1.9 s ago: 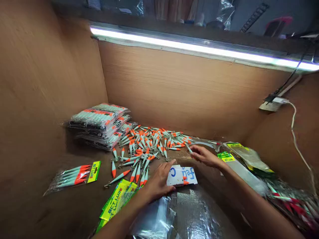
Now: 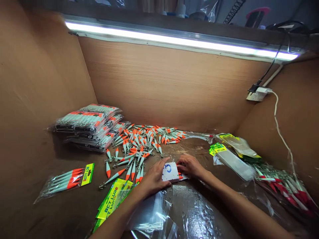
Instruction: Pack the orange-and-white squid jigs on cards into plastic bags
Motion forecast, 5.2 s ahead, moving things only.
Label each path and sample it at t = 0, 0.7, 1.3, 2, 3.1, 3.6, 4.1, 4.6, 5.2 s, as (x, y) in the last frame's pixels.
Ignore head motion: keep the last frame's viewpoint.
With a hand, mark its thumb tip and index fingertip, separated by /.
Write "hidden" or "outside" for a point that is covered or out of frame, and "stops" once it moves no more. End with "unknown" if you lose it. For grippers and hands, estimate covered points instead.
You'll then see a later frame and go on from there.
white folded card with blue lettering: (172, 172) (176, 173) (180, 166) (177, 173) (193, 178) (195, 177) (198, 173) (198, 175) (201, 171)
clear plastic bag with yellow-green header: hidden hidden hidden hidden (155, 209) (154, 196) (162, 188) (162, 182) (160, 179)
orange-and-white squid jig: hidden (173, 139) (195, 158) (184, 166) hidden hidden hidden hidden hidden
bunch of orange-and-white squid jigs: (180, 175) (179, 174) (184, 168) (185, 174) (189, 170) (192, 172) (195, 169) (195, 171) (197, 167)
left hand: (169, 184)/(169, 159) (169, 185)/(171, 159) (169, 176)/(172, 155) (172, 185)/(173, 158) (154, 221)/(160, 200) (158, 177)/(155, 181) (169, 185)/(169, 168) (170, 183)/(164, 176) (170, 163)/(169, 167)
right hand: (178, 166)/(178, 165) (177, 141)/(176, 141) (204, 160)/(201, 157) (183, 166)/(183, 165) (201, 183)/(186, 179) (202, 194)/(197, 174) (202, 185)/(204, 168) (203, 186)/(203, 169) (207, 184)/(207, 164)

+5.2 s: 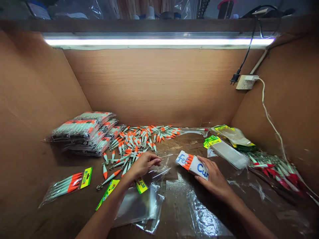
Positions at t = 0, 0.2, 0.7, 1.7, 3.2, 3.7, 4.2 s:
white folded card with blue lettering: (192, 165) (188, 172) (185, 180) (186, 180) (192, 178) (189, 182) (191, 179)
clear plastic bag with yellow-green header: (152, 177) (154, 180) (146, 179) (150, 180) (156, 194) (156, 193) (156, 190)
bunch of orange-and-white squid jigs: (189, 162) (183, 171) (179, 181) (180, 179) (186, 178) (184, 182) (186, 180)
left hand: (161, 160)/(161, 164) (163, 167)/(164, 168) (174, 185)/(170, 173) (170, 184)/(169, 184) (165, 191)/(166, 183) (166, 191)/(169, 184) (168, 192)/(172, 190)
right hand: (198, 177)/(198, 158) (197, 183)/(193, 161) (196, 194)/(188, 168) (195, 193)/(189, 166) (201, 190)/(196, 163) (199, 194)/(192, 167) (201, 193)/(194, 165)

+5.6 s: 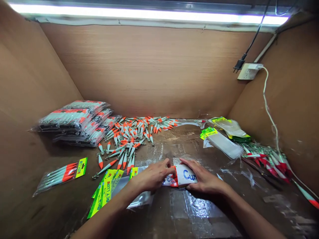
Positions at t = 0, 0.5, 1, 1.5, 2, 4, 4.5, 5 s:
white folded card with blue lettering: (183, 175) (182, 175) (180, 175) (177, 175) (173, 173) (148, 127) (161, 150) (188, 127)
clear plastic bag with yellow-green header: (146, 173) (145, 172) (145, 174) (147, 173) (160, 173) (154, 153) (164, 174) (164, 178)
bunch of orange-and-white squid jigs: (174, 178) (174, 176) (173, 176) (169, 175) (168, 174) hidden (164, 180) (163, 173)
left hand: (163, 177)/(174, 176) (163, 178)/(171, 175) (164, 199)/(166, 170) (172, 196)/(169, 165) (163, 191)/(158, 164) (164, 144)/(160, 133) (152, 151)/(173, 150) (148, 144)/(168, 140)
right hand: (190, 189)/(182, 160) (190, 189)/(181, 160) (189, 188)/(180, 160) (186, 187)/(174, 168) (183, 188)/(176, 171) (181, 135)/(179, 112) (162, 140)/(161, 125) (189, 119)/(198, 110)

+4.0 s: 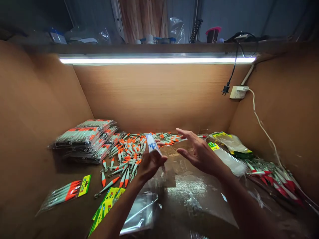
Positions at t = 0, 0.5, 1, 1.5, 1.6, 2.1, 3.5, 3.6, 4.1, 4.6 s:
white folded card with blue lettering: (152, 144) (164, 167) (189, 143) (195, 150) stops
clear plastic bag with yellow-green header: (157, 169) (167, 192) (167, 197) (171, 184) (173, 181) (176, 184) (177, 191) (177, 188) stops
bunch of orange-and-white squid jigs: hidden (167, 198) (166, 192) (171, 181) (172, 177) (177, 180) (176, 186) (178, 184) stops
left hand: (166, 161)/(163, 150) (155, 168)/(175, 167) (151, 160)/(170, 157) (164, 167)/(173, 163) (172, 175)/(175, 172) (179, 179)/(176, 178) (178, 181)/(171, 181) (178, 180)/(171, 180) (178, 182)/(176, 175) (178, 181)/(175, 172)
right hand: (180, 151)/(179, 131) (165, 157)/(163, 142) (189, 136)/(197, 128) (175, 161)/(177, 164) (179, 160)/(181, 163) (184, 165)/(182, 155) (181, 169)/(182, 171) (181, 170)/(182, 171) (181, 168)/(181, 170) (183, 169)/(179, 167)

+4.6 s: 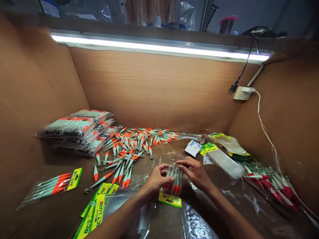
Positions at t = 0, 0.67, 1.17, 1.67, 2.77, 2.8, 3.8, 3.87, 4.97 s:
clear plastic bag with yellow-green header: (172, 185) (174, 189) (176, 187) (173, 190) (176, 188) (176, 187) (173, 199) (173, 199) (173, 191)
bunch of orange-and-white squid jigs: (174, 181) (175, 184) (177, 182) (174, 185) (177, 183) (177, 183) (173, 195) (173, 194) (173, 187)
left hand: (175, 179)/(172, 169) (175, 179)/(169, 180) (175, 178)/(171, 177) unknown
right hand: (181, 167)/(177, 164) (181, 167)/(176, 165) (181, 168)/(178, 165) (179, 169)/(175, 167) (181, 168)/(178, 168) (182, 168)/(178, 168) (176, 171)/(173, 170) (176, 170)/(174, 168) (181, 165)/(178, 158)

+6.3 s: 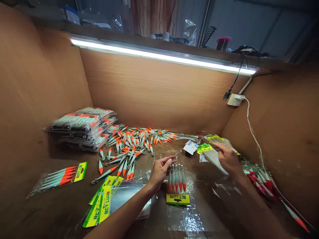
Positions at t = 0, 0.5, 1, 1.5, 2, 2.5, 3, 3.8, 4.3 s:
white folded card with blue lettering: (191, 147) (191, 147) (191, 147) (191, 147) (191, 147) (191, 147) (191, 147) (191, 147) (182, 146)
clear plastic bag with yellow-green header: (177, 183) (178, 187) (175, 194) (175, 197) (176, 199) (176, 199) (177, 198) (167, 185) (58, 156)
bunch of orange-and-white squid jigs: (177, 179) (177, 183) (174, 190) (175, 192) (175, 194) (176, 194) (177, 194) (167, 181) (58, 156)
left hand: (173, 158)/(175, 156) (178, 166)/(178, 169) (176, 171)/(175, 174) (177, 185)/(178, 176) (176, 186)/(180, 183) (170, 191)/(173, 174) (176, 182)/(173, 178) (160, 167)/(163, 168) (72, 153)/(42, 145)
right hand: (216, 149)/(211, 145) (183, 167)/(182, 170) (182, 173)/(180, 174) (184, 176)/(180, 176) (188, 183)/(181, 181) (195, 192)/(186, 188) (185, 185)/(183, 185) (182, 173)/(179, 172) (188, 154)/(187, 145)

